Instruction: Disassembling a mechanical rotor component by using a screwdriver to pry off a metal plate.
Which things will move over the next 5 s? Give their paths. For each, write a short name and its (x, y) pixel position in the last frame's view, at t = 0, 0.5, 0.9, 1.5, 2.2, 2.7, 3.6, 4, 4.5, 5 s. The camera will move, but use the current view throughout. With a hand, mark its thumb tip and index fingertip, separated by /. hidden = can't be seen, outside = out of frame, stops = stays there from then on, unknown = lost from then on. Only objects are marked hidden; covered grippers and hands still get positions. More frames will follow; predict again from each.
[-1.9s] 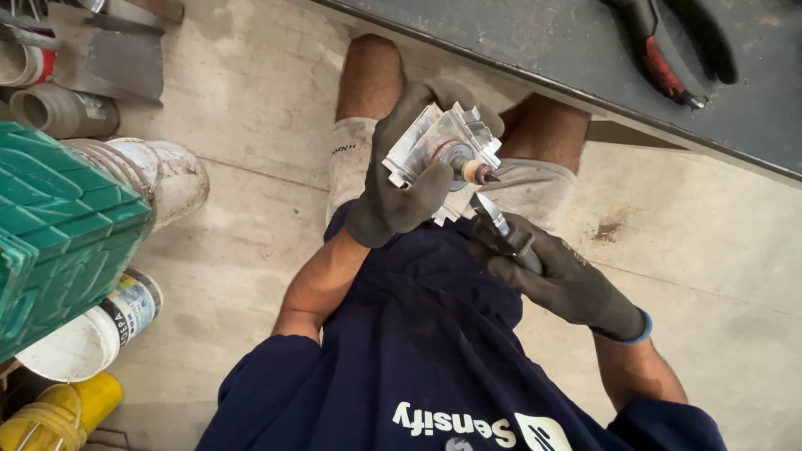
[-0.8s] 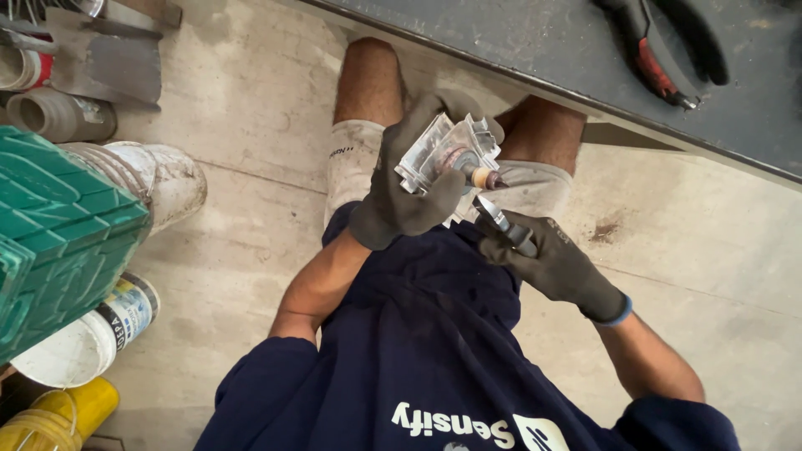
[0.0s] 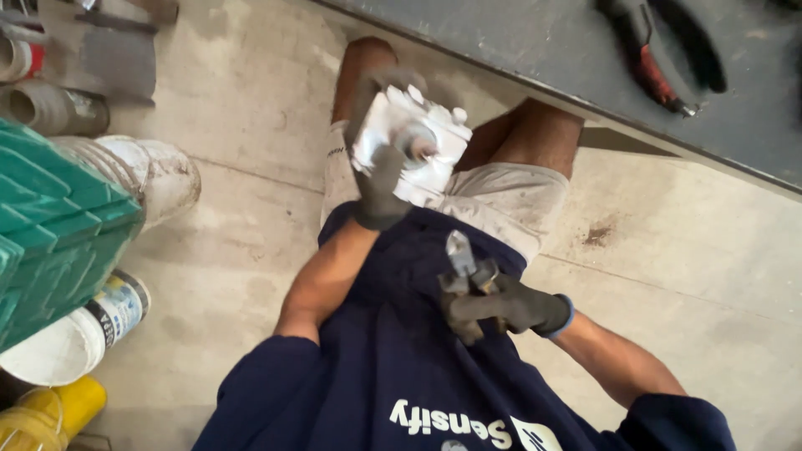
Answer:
rotor component with ceramic-tipped shaft: (414, 143) (409, 151) (432, 152) (438, 153) (443, 161) (457, 174) (442, 166) (445, 167) (460, 172) (468, 173)
square metal plate with center hole: (411, 140) (405, 148) (425, 149) (430, 149) (437, 155) (453, 164) (436, 162) (438, 163) (454, 164) (467, 163)
yellow and black cutting pliers: (469, 281) (488, 219) (506, 222) (497, 242) (499, 232) (496, 241) stops
left hand: (412, 156)/(406, 143) (394, 150)/(416, 83) (421, 153)/(452, 98) (428, 156)/(465, 102) (436, 160)/(462, 101) (448, 173)/(474, 126) (432, 166)/(460, 120) (435, 164)/(465, 121) (451, 168)/(478, 126) (469, 172)/(483, 128)
right hand: (451, 307)/(461, 317) (475, 223)/(460, 230) (515, 273)/(489, 268) (507, 287)/(484, 288) (494, 267)/(472, 221) (472, 264)/(465, 249) (495, 272)/(484, 278) (487, 262)/(499, 274) (490, 266)/(498, 273) (485, 266)/(470, 253)

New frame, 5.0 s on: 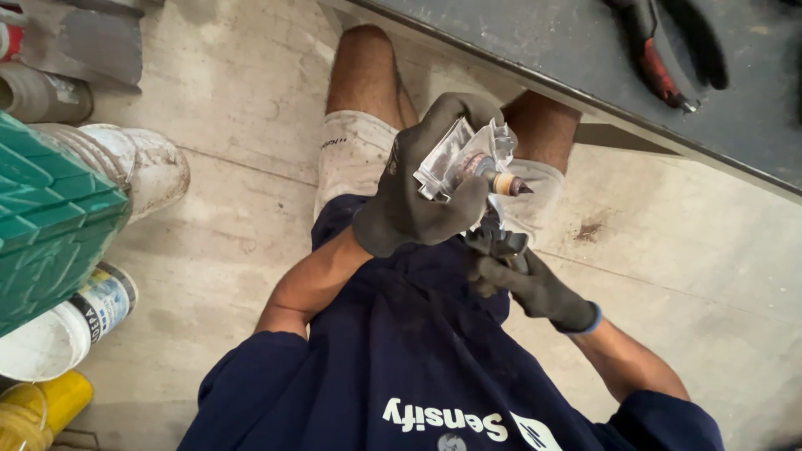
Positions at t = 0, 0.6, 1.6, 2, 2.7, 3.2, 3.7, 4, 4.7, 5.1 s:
rotor component with ceramic-tipped shaft: (476, 173) (468, 172) (465, 176) (462, 172) (463, 172) (461, 170) (460, 156) (468, 158) stops
square metal plate with center hole: (475, 163) (467, 161) (462, 167) (457, 164) (458, 164) (453, 165) (456, 154) (462, 157) stops
left hand: (477, 172)/(493, 128) (465, 172)/(478, 124) (463, 175)/(483, 130) (460, 167)/(484, 124) (458, 167)/(482, 126) (458, 161)/(487, 119) (452, 174)/(456, 141) (463, 149)/(498, 123) (466, 150)/(495, 127) (464, 156)/(493, 126)
right hand: (485, 267)/(469, 253) (464, 237)/(469, 228) (510, 276)/(469, 245) (501, 281)/(495, 277) (501, 273)/(503, 262) (495, 281)/(481, 264) (491, 281)/(486, 259) (495, 281)/(480, 264) (492, 272)/(512, 277) (490, 272)/(495, 258)

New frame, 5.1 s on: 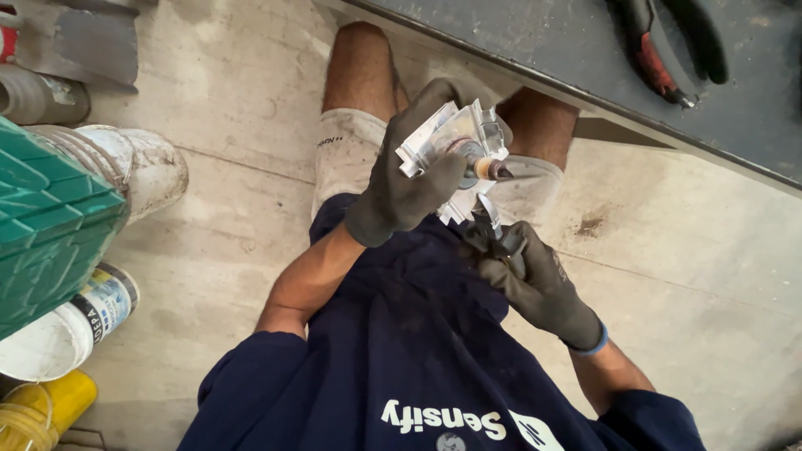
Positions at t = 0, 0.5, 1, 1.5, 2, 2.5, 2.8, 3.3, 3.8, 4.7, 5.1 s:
rotor component with ceramic-tipped shaft: (466, 160) (479, 173) (469, 167) (468, 169) (472, 168) (484, 166) (475, 166) (464, 164) (455, 172) (465, 170) (463, 169)
square metal plate with center hole: (460, 154) (476, 163) (469, 158) (466, 160) (470, 159) (484, 157) (474, 156) (463, 155) (448, 169) (463, 163) (462, 160)
yellow and black cutting pliers: (497, 238) (497, 237) (488, 243) (493, 241) (493, 231) (487, 229) (491, 231) (485, 236) (482, 250) stops
left hand: (458, 153)/(487, 122) (483, 169)/(500, 132) (476, 161)/(489, 124) (468, 163)/(487, 119) (482, 158)/(499, 120) (514, 188)/(527, 134) (502, 168)/(500, 116) (477, 164)/(488, 117) (459, 167)/(499, 113) (467, 165)/(486, 127) (461, 168)/(476, 134)
right hand: (488, 269)/(494, 255) (467, 255)/(481, 274) (469, 288)/(455, 255) (494, 272)/(472, 274) (469, 259)/(495, 244) (463, 252)/(466, 257) (457, 252)/(458, 255) (464, 253)/(459, 261) (490, 273)/(448, 262) (489, 276)/(456, 267) (467, 268)/(470, 283)

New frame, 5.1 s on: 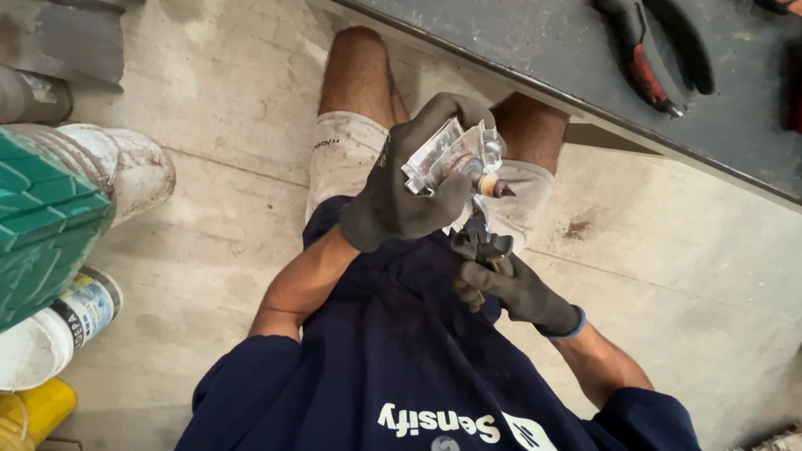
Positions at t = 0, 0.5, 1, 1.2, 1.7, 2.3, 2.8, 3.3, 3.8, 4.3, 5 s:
rotor component with ceramic-tipped shaft: (467, 173) (459, 173) (461, 167) (453, 176) (443, 162) (422, 171) (419, 183) (425, 185) (433, 184) (435, 181) (440, 181)
square metal plate with center hole: (466, 164) (463, 162) (459, 159) (450, 172) (442, 161) (420, 168) (415, 180) (421, 181) (430, 180) (433, 177) (437, 177)
left hand: (465, 172)/(480, 138) (454, 176)/(474, 142) (459, 151)/(468, 128) (451, 157)/(460, 134) (441, 140)/(450, 127) (420, 165)/(443, 138) (410, 182)/(435, 142) (412, 185)/(441, 136) (415, 183)/(448, 123) (415, 192)/(456, 118) (426, 177)/(452, 112)
right hand: (466, 270)/(468, 285) (471, 272)/(484, 293) (460, 270)/(463, 272) (472, 275)/(474, 289) (454, 267)/(461, 281) (463, 260)/(463, 246) (471, 284)/(469, 294) (474, 295)/(461, 285) (466, 289)/(452, 274) (466, 278)/(444, 276) (464, 279)/(441, 273)

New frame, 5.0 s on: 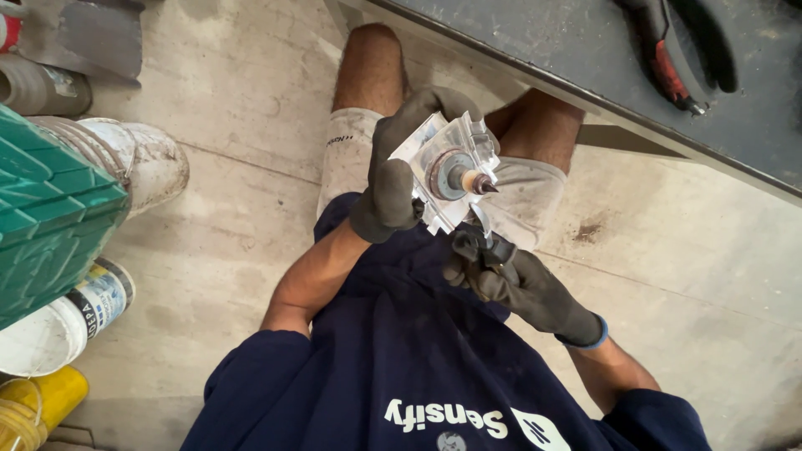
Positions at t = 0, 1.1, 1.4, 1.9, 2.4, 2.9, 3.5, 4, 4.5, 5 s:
rotor component with ceramic-tipped shaft: (454, 175) (447, 180) (442, 176) (439, 190) (449, 196) (455, 199) (444, 179) (444, 186) (457, 184) (469, 178)
square metal plate with center hole: (451, 172) (447, 176) (441, 172) (437, 186) (448, 193) (453, 195) (444, 176) (441, 182) (452, 180) (467, 176)
yellow and black cutting pliers: (485, 248) (481, 236) (482, 231) (477, 251) (482, 252) (483, 256) (480, 245) (474, 259) (485, 255) (486, 248)
left hand: (440, 170)/(467, 108) (457, 160)/(464, 131) (413, 150)/(468, 134) (377, 181)/(460, 142) (391, 187)/(468, 139) (403, 191)/(475, 133) (390, 183)/(460, 118) (387, 195)/(459, 128) (413, 189)/(478, 141) (408, 172)/(487, 142)
right hand: (474, 275)/(450, 269) (448, 259)/(450, 263) (457, 248)/(469, 249) (466, 276)/(458, 258) (475, 278)/(454, 254) (469, 275)/(454, 265) (451, 272)/(455, 262) (448, 281)/(437, 257) (468, 273)/(453, 256) (468, 266)/(451, 264)

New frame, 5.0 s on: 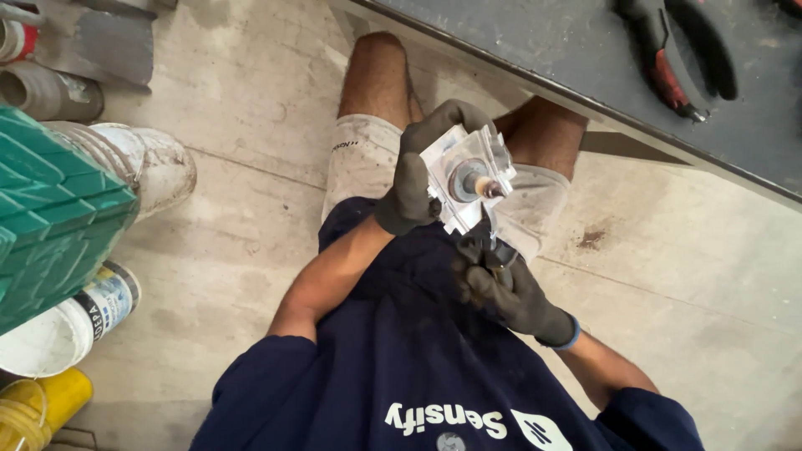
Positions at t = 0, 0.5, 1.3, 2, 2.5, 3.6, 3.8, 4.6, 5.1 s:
rotor component with ceramic-tipped shaft: (471, 180) (476, 182) (461, 170) (434, 152) (419, 154) (361, 176) (374, 169) (460, 198) (475, 227)
square metal plate with center hole: (470, 179) (476, 179) (459, 168) (479, 163) (514, 148) outside stops
yellow and black cutting pliers: (489, 251) (491, 247) (479, 245) (489, 248) (524, 229) outside (594, 142) (542, 211) (524, 208)
left hand: (412, 175)/(489, 146) (421, 170)/(496, 139) (417, 162)/(459, 125) (384, 181)/(429, 109) (429, 127)/(429, 109) (332, 152)/(357, 140) (365, 143)/(345, 150) (435, 167)/(478, 161) (489, 234)/(483, 169)
right hand: (471, 269)/(454, 266) (476, 263)/(464, 263) (458, 261)/(444, 269) (464, 261)/(455, 258) (498, 245)/(487, 245) (654, 32)/(647, 23) (584, 178)/(566, 191) (478, 227)/(493, 197) (465, 240)/(478, 235)

